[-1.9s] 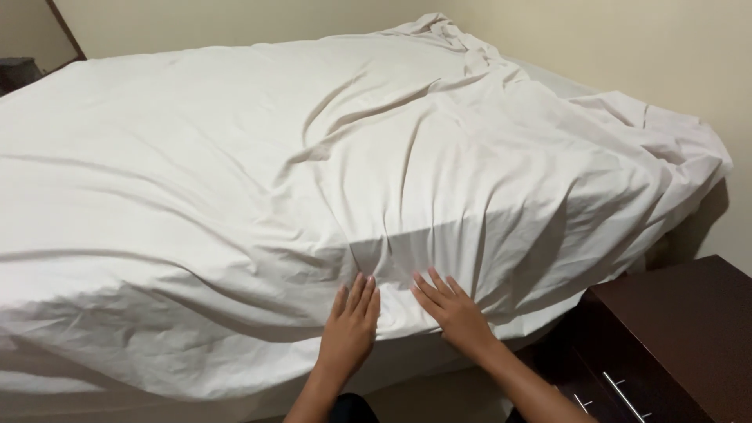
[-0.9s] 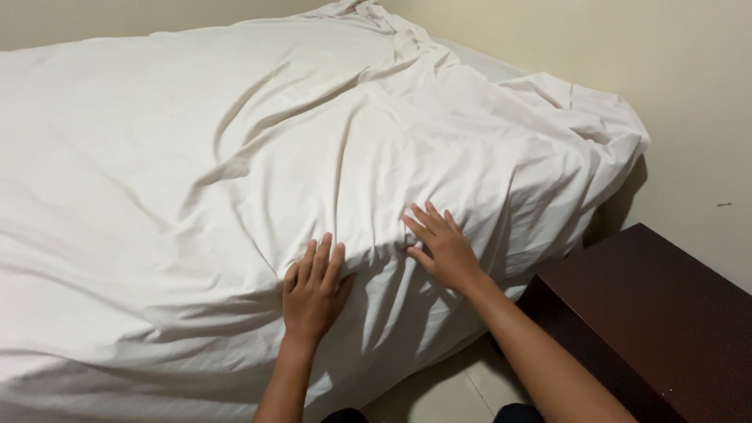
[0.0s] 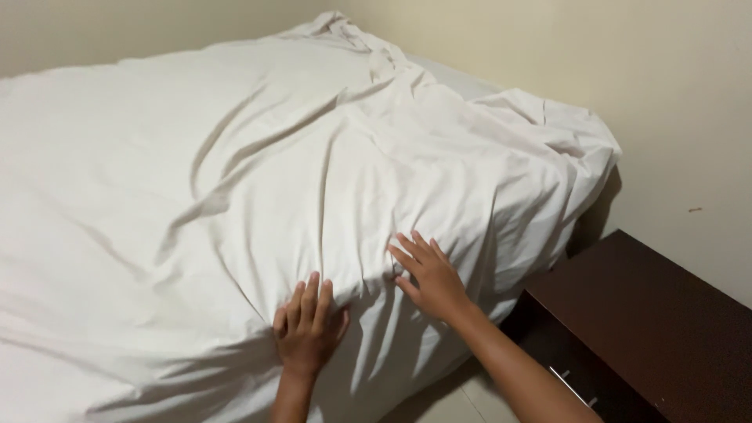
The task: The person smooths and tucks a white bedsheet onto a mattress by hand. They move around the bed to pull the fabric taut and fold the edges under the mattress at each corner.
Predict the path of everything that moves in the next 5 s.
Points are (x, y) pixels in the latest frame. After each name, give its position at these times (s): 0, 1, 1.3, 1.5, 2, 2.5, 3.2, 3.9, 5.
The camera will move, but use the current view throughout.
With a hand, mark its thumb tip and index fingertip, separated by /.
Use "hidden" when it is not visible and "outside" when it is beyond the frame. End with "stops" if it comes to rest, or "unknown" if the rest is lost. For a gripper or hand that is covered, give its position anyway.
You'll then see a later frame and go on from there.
white bedsheet: (217, 233) (248, 217) (252, 215) (249, 217) (249, 219) (241, 224) (224, 223) (216, 227) (207, 245)
left hand: (343, 305)/(324, 279) (434, 234)/(416, 214) (435, 237)/(426, 217) (435, 248)/(445, 228) (428, 271)/(422, 241) (385, 274)/(390, 256) (397, 279)/(397, 254) (392, 268)/(397, 252) (316, 296)/(316, 283)
right hand: (395, 277)/(388, 243) (464, 227)/(462, 221) (470, 223)/(467, 209) (493, 225)/(493, 207) (464, 262)/(467, 224) (438, 255)/(434, 236) (436, 263)/(424, 250) (402, 277)/(395, 238) (338, 310)/(329, 260)

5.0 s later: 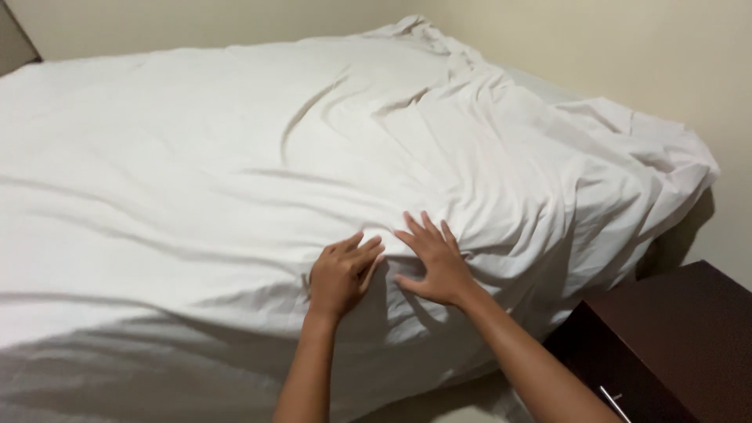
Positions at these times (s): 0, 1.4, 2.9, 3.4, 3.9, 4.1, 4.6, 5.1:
white bedsheet: (294, 200) (298, 203) (275, 209) (282, 208) stops
left hand: (381, 260)/(383, 249) (291, 292)/(292, 285) (222, 342)/(217, 327) (281, 305)/(287, 295) (292, 363)/(286, 318) (272, 336)/(278, 322) (263, 366)/(271, 351) (215, 337)/(204, 308)
right hand: (398, 279)/(396, 231) (386, 280)/(393, 224) (303, 296)/(291, 257) (312, 303)/(293, 257) (316, 298)/(297, 253) (317, 300)/(297, 256) (297, 295)/(293, 257) (299, 290)/(297, 252)

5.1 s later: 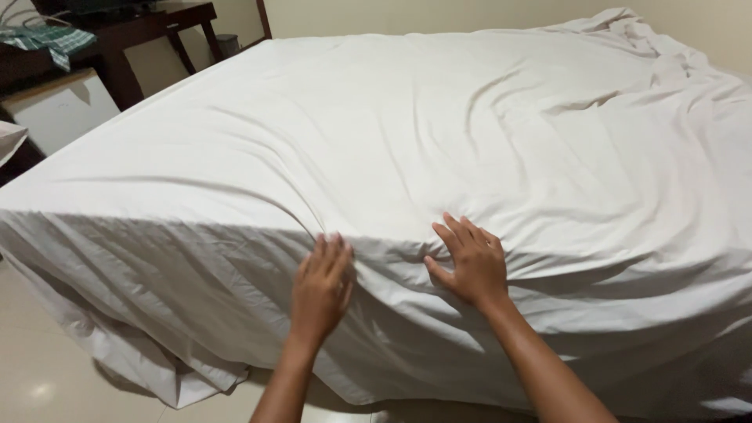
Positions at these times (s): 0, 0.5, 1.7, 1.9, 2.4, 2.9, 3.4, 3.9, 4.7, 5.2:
white bedsheet: (435, 182) (427, 173) (421, 165) (421, 164) (419, 164) (416, 165) (418, 167) (415, 168) (419, 179) (425, 179)
left hand: (352, 275)/(351, 247) (349, 264)/(348, 233) (314, 238)/(308, 228) (309, 234)/(308, 228) (298, 232)/(299, 227) (309, 235)/(309, 228) (303, 232)/(304, 230) (276, 262)/(281, 254) (345, 255)/(341, 228) (403, 289)/(400, 242)
right hand: (429, 259)/(436, 225) (357, 258)/(359, 214) (353, 262)/(367, 210) (352, 260)/(367, 209) (350, 257)/(367, 210) (348, 257)/(364, 211) (348, 256)/(366, 213) (347, 263)/(365, 218) (419, 277)/(413, 229) (432, 282)/(430, 230)

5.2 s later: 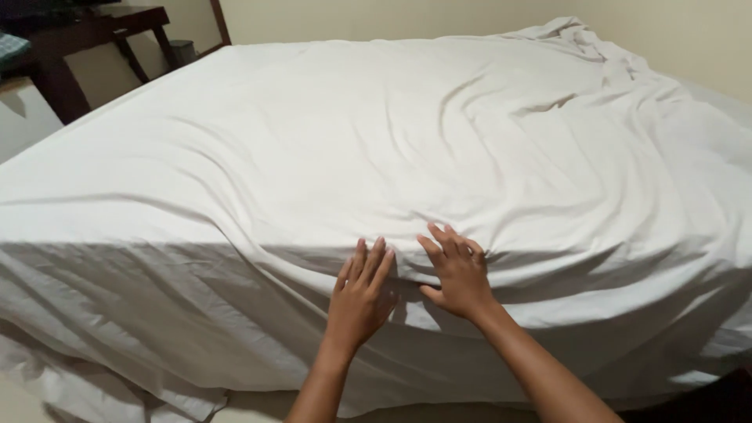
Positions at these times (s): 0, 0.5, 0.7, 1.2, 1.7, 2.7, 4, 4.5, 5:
white bedsheet: (411, 188) (409, 187) (410, 184) (414, 185) (418, 178) (418, 177) (448, 175) (446, 176) (444, 167)
left hand: (397, 299)/(391, 252) (405, 283)/(396, 240) (408, 286)/(397, 242) (415, 291)/(401, 242) (441, 352)/(444, 296) (470, 332)/(480, 306) (566, 353)/(581, 334) (570, 291)/(575, 257) (568, 253)/(562, 220)
right hand: (423, 289)/(420, 238) (433, 337)/(443, 278) (457, 338)/(446, 293) (458, 338)/(448, 311) (465, 343)/(453, 315) (516, 339)/(496, 300) (620, 360)/(595, 317) (628, 362)/(609, 321) (607, 347)/(603, 332)

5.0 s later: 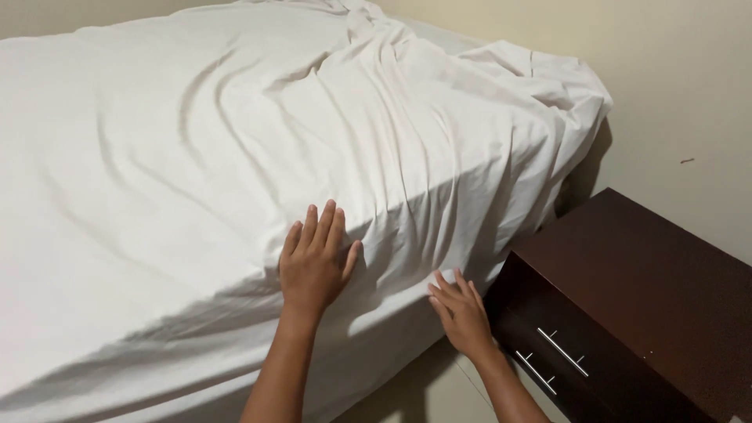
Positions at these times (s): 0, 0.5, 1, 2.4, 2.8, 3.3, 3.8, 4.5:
white bedsheet: (206, 186) (206, 197) (204, 193) (171, 101) (151, 78) (216, 196) stops
left hand: (357, 242)/(338, 210) (358, 244)/(339, 215) (352, 243)/(334, 212) (360, 216)/(339, 183) (344, 172)/(330, 149) outside outside outside
right hand: (434, 300)/(428, 286) (388, 247)/(384, 214) (392, 228)/(391, 201) (392, 179)/(377, 148) (399, 157)/(392, 143) outside outside outside

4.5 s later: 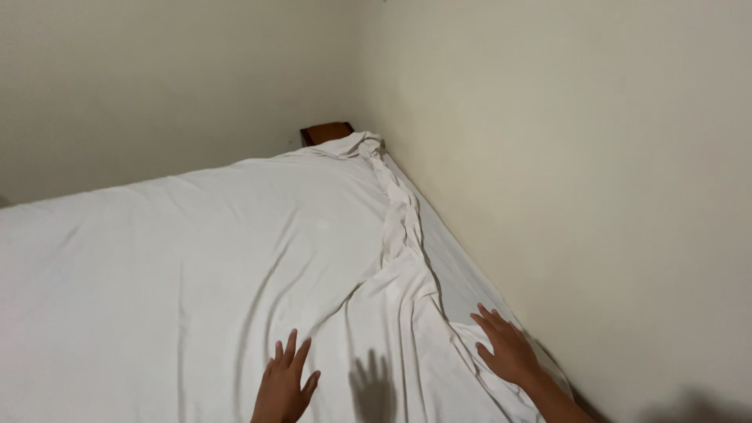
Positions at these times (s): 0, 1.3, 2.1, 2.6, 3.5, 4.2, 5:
white bedsheet: (229, 341) (229, 341) (229, 341) (288, 265) (287, 276) (290, 277) (334, 235)
left hand: (317, 374)/(308, 338) (359, 295)/(344, 276) (420, 301)/(391, 288) (419, 306)/(402, 292) (403, 301)/(379, 290) (415, 308)/(405, 295) (463, 319)/(445, 296)
right hand: (478, 345)/(473, 316) (445, 269)/(441, 242) (439, 281)/(425, 249) (427, 285)/(414, 260) (411, 289)/(389, 269) (420, 285)/(410, 281) (466, 302)/(450, 278)

